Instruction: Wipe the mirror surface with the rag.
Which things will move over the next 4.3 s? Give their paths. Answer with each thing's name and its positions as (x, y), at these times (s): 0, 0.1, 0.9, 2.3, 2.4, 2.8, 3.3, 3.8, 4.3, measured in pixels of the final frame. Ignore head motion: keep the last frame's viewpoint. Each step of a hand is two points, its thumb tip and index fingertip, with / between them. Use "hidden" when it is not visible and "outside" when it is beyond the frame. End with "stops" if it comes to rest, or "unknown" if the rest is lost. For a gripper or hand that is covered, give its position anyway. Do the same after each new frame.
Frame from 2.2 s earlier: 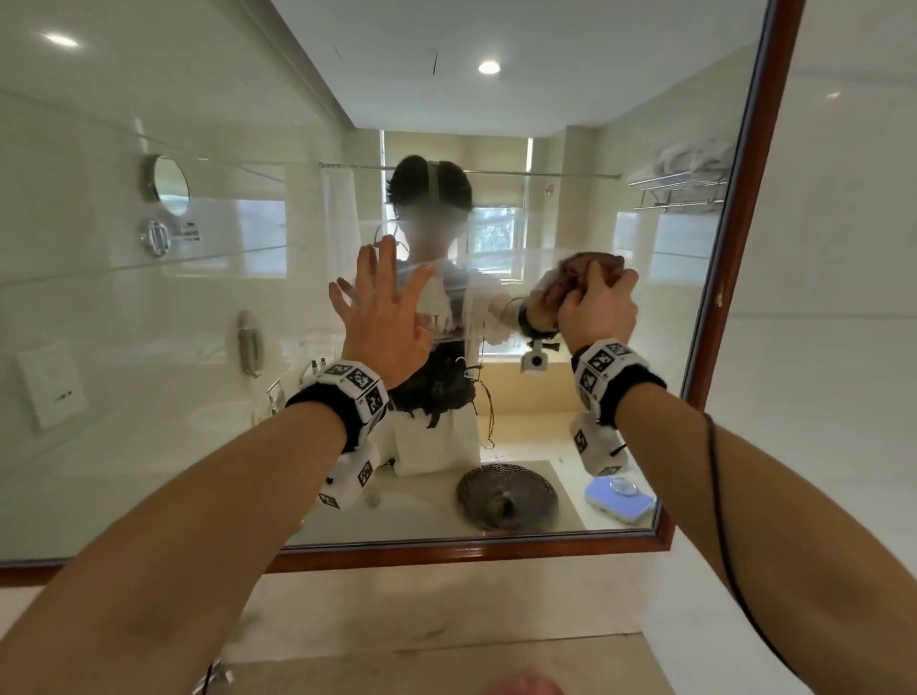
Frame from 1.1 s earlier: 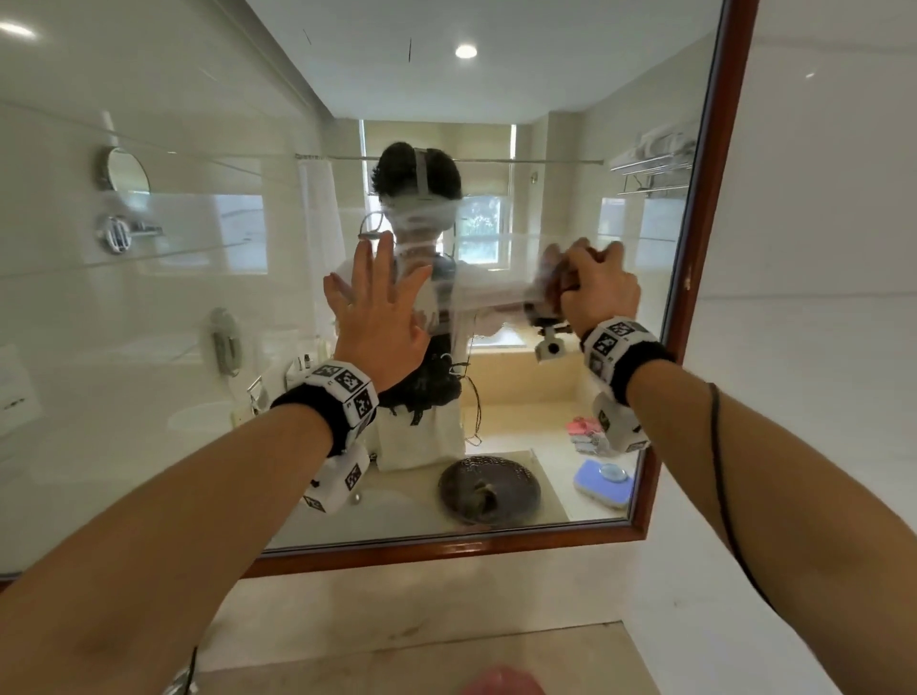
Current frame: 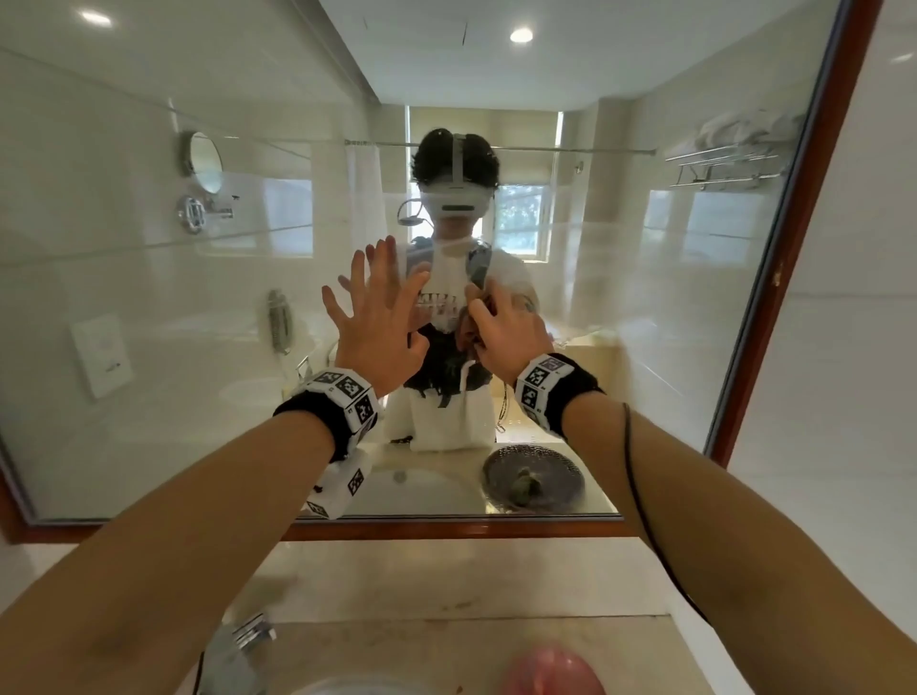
brown rag: (477, 318) (501, 317) (628, 320) (514, 317) (514, 315) (401, 314) (245, 333) (374, 328) (185, 306)
left hand: (421, 337)/(420, 264) (437, 334)/(440, 267) (477, 341)/(481, 279) (357, 350)/(354, 282) (349, 347)/(345, 281) (285, 353)/(274, 286) (190, 354)/(162, 281) (220, 359)/(190, 283) (115, 355)/(72, 285)
right hand: (479, 349)/(479, 309) (499, 343)/(506, 310) (624, 333)/(637, 302) (517, 326)/(506, 291) (515, 325)/(516, 295) (396, 321)/(403, 287) (246, 348)/(245, 327) (374, 338)/(379, 307) (183, 319)/(183, 296)

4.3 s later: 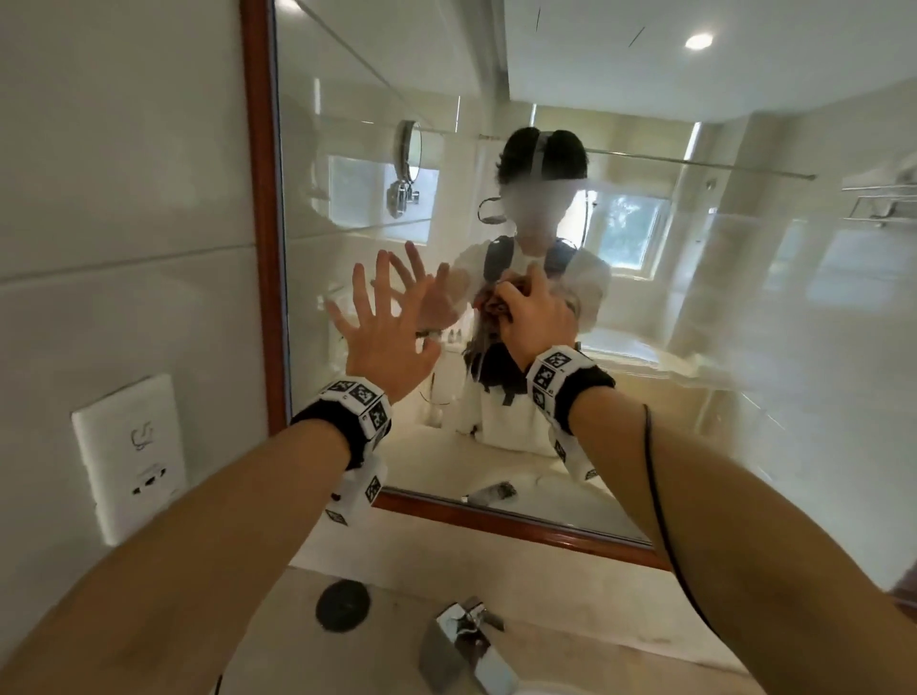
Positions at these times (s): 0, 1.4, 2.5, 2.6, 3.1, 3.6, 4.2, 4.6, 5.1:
brown rag: (502, 302) (579, 221) (504, 181) (466, 173) (371, 232) (406, 183) (342, 194) (322, 221) (313, 213)
left hand: (436, 340)/(421, 270) (456, 291)/(445, 216) (376, 285)/(359, 221) (367, 285)/(350, 223) (331, 304)/(320, 249) (330, 303)/(295, 237) (314, 313)/(279, 251) (304, 327)/(281, 262) (317, 325)/(284, 271)
right hand: (500, 315)/(498, 293) (583, 223)/(593, 204) (501, 190)/(509, 164) (471, 180)/(474, 153) (375, 242)/(376, 219) (411, 183)/(408, 160) (329, 211)/(340, 201) (321, 238)/(329, 214) (318, 223)/(324, 200)

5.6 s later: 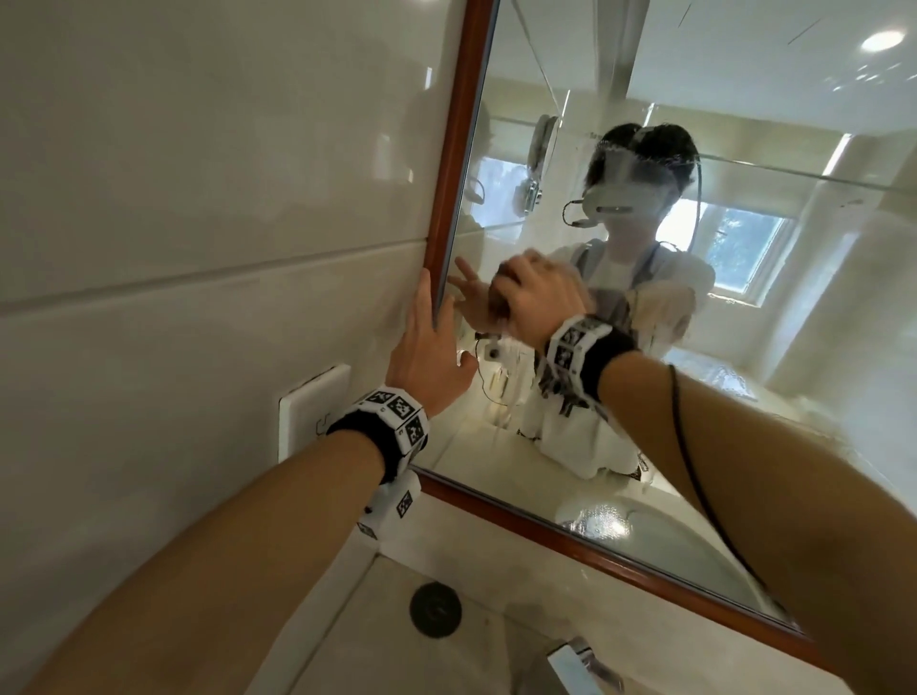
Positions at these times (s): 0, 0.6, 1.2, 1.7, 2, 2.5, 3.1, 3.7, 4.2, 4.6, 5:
brown rag: (503, 291) (467, 310) (566, 380) (706, 432) (635, 415) (672, 428) (883, 487) (891, 497) (869, 495) outside outside
left hand: (470, 354)/(451, 295) (453, 365)/(445, 297) (500, 387)/(499, 318) (558, 397)/(566, 324) (553, 393)/(558, 324) (588, 415)/(591, 348) (749, 469)/(759, 398) (773, 474)/(779, 405) (765, 486)/(773, 421) (852, 506)/(855, 437) outside
right hand: (505, 317)/(506, 293) (476, 333)/(471, 302) (573, 424)/(568, 400) (711, 447)/(711, 431) (632, 441)/(639, 422) (674, 440)/(674, 423) (884, 499)/(876, 475) (884, 520)/(902, 486) (887, 523)/(885, 489) outside outside

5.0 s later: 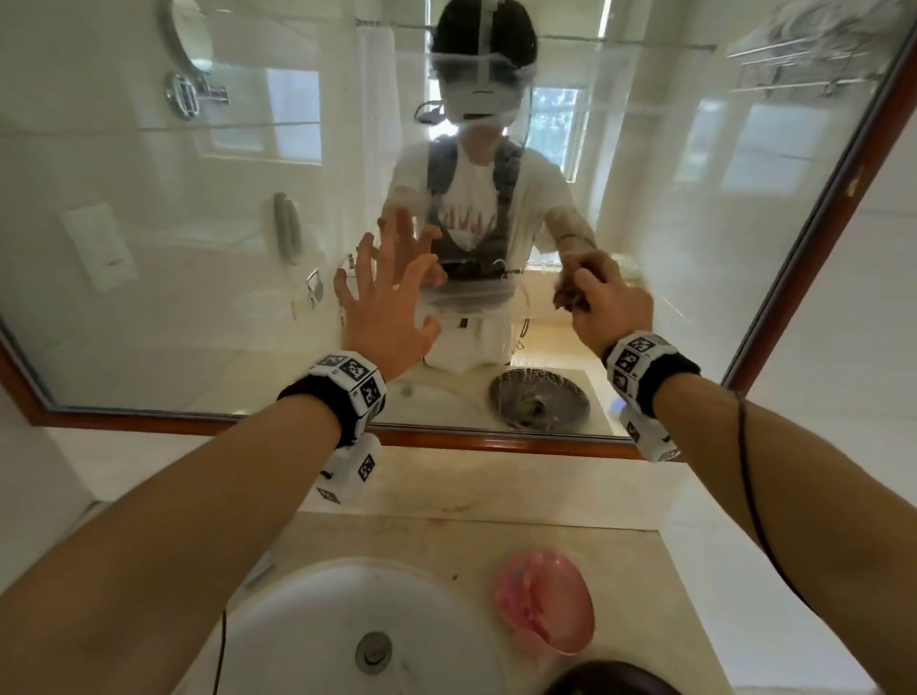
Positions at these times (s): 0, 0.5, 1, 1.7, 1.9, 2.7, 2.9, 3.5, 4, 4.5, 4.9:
brown rag: (575, 294) (463, 300) (425, 306) (592, 301) (669, 304) (621, 321) (628, 317) (706, 315) (573, 348) (555, 356) (666, 370)
left hand: (432, 318)/(424, 259) (395, 320)/(390, 262) (378, 326)/(365, 267) (507, 312)/(500, 256) (542, 312)/(537, 256) (555, 309)/(548, 253) (558, 310)/(554, 257) (593, 331)/(606, 280) (491, 342)/(499, 294) (463, 354)/(471, 309) (509, 360)/(516, 312)
right hand: (572, 306)/(567, 290) (465, 312)/(466, 287) (427, 314)/(427, 298) (595, 312)/(587, 294) (665, 320)/(661, 304) (620, 341)/(622, 306) (633, 331)/(641, 308) (714, 325)/(728, 311) (573, 357)/(573, 347) (565, 369)/(568, 360) (682, 378)/(691, 362)

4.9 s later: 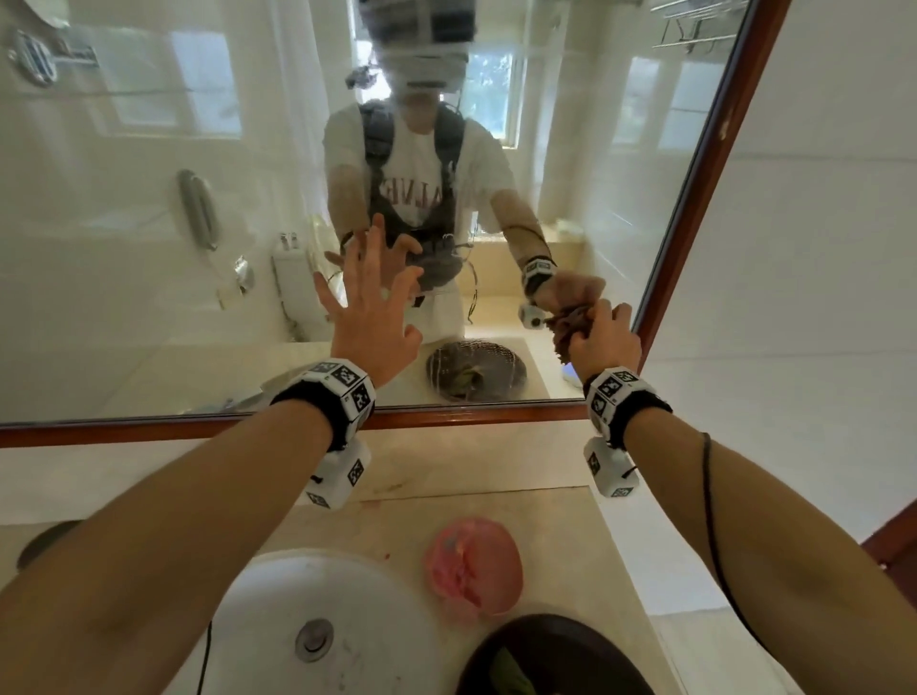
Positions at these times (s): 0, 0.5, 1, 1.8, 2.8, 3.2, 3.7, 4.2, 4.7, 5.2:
brown rag: (573, 330) (472, 333) (313, 341) (411, 320) (276, 343) (212, 354) (144, 372) (156, 393) (254, 421) (278, 480)
left hand: (409, 332)/(412, 282) (360, 349)/(353, 292) (232, 353)/(205, 279) (255, 357)/(236, 289) (73, 357)/(35, 299) (18, 368)/outside outside outside outside (48, 461)/(23, 397)
right hand: (588, 336)/(597, 320) (473, 337)/(480, 327) (291, 354)/(292, 334) (401, 320)/(407, 314) (225, 358)/(230, 346) (154, 370)/(154, 352) (92, 405)/(81, 387) (99, 419)/(96, 406) (190, 435)/(201, 421) (228, 477)/(219, 462)

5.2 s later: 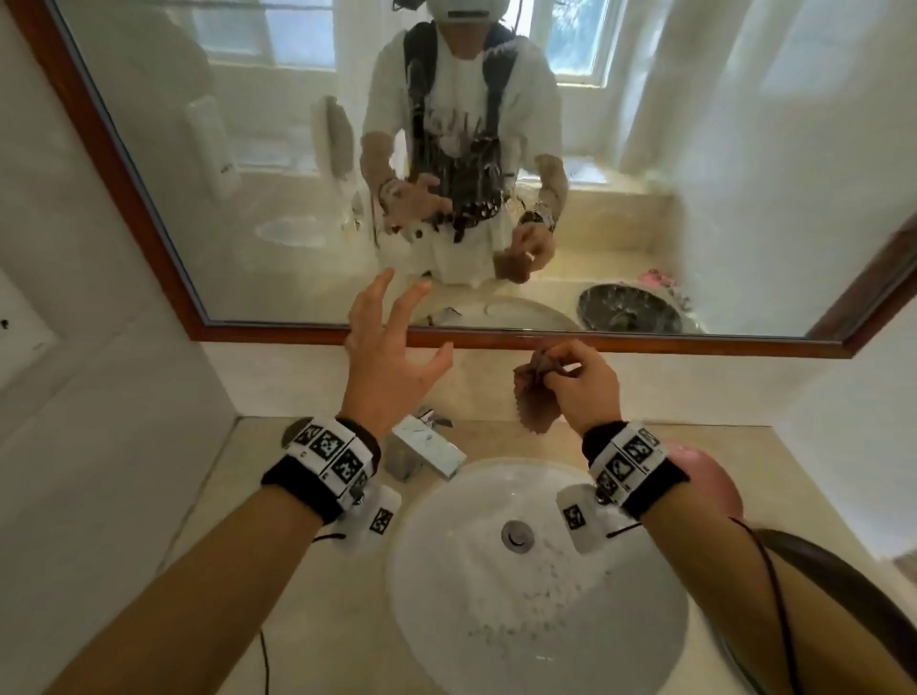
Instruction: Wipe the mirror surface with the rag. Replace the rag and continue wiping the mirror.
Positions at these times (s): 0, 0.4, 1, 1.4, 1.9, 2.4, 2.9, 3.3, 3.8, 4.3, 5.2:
brown rag: (537, 391) (614, 454) (650, 497) (616, 476) (584, 456) (586, 445) stops
olive green rag: (796, 592) (796, 592) (796, 592) (796, 592) (796, 592) (796, 592) (796, 592) (796, 592) (806, 602) (808, 565) (727, 345)
left hand: (450, 345)/(429, 287) (589, 411)/(570, 356) (643, 462)/(612, 411) (611, 452)/(587, 409) (581, 442)/(557, 411) (590, 449)/(562, 413) (690, 500)/(665, 452) (774, 550)/(750, 493) (770, 557)/(750, 507) (748, 529)/(760, 475) (674, 293)/(696, 279)
right hand: (547, 379)/(542, 365) (646, 445)/(644, 431) (689, 486)/(687, 472) (648, 463)/(636, 449) (607, 439)/(586, 432) (617, 440)/(615, 427) (744, 519)/(745, 499) (815, 595)/(809, 565) (788, 607)/(768, 592) (770, 522)/(758, 520) (724, 267)/(725, 276)

